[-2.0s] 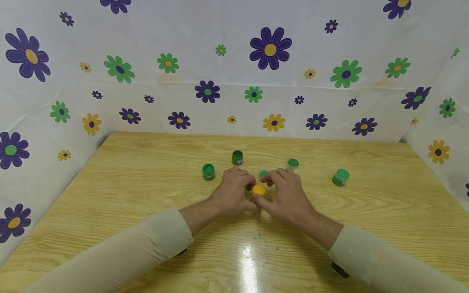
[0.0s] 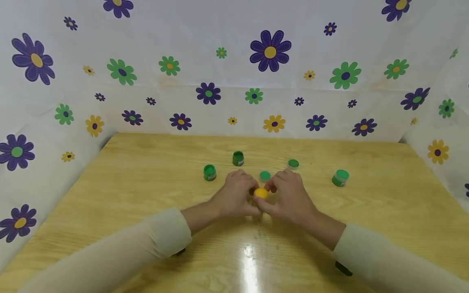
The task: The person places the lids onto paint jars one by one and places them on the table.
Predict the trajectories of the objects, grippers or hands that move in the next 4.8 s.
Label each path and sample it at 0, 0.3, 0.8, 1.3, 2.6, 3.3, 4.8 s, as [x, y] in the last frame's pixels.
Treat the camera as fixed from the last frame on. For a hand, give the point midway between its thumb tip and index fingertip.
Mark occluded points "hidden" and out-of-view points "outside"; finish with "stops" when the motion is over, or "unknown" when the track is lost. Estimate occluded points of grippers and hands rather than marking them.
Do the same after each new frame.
yellow paint jar: [259, 197] [270, 195] [298, 191] [329, 188] [371, 180] [368, 184] [367, 185]
yellow jar lid: [261, 192] [272, 190] [300, 187] [332, 183] [375, 176] [372, 180] [371, 180]
green paint jar: [210, 173] [210, 173] [210, 173] [210, 173] [210, 173] [210, 173] [230, 186]
left hand: [251, 199] [246, 197] [225, 178] [208, 172] [203, 174] [205, 173] [225, 186]
right hand: [253, 193] [263, 192] [288, 188] [317, 185] [357, 176] [355, 177] [288, 171]

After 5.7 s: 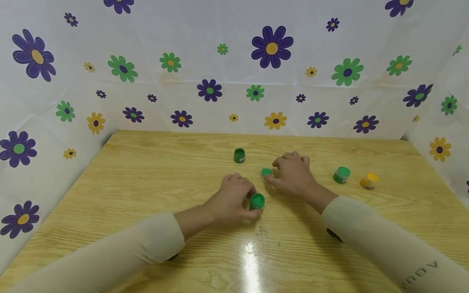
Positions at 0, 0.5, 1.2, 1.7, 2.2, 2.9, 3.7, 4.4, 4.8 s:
light green jar lid: [267, 173] [267, 173] [271, 181] [274, 188] [267, 187] [265, 189] stops
right hand: [260, 170] [257, 173] [261, 180] [264, 187] [258, 186] [256, 189] [255, 189] [256, 192] [253, 186]

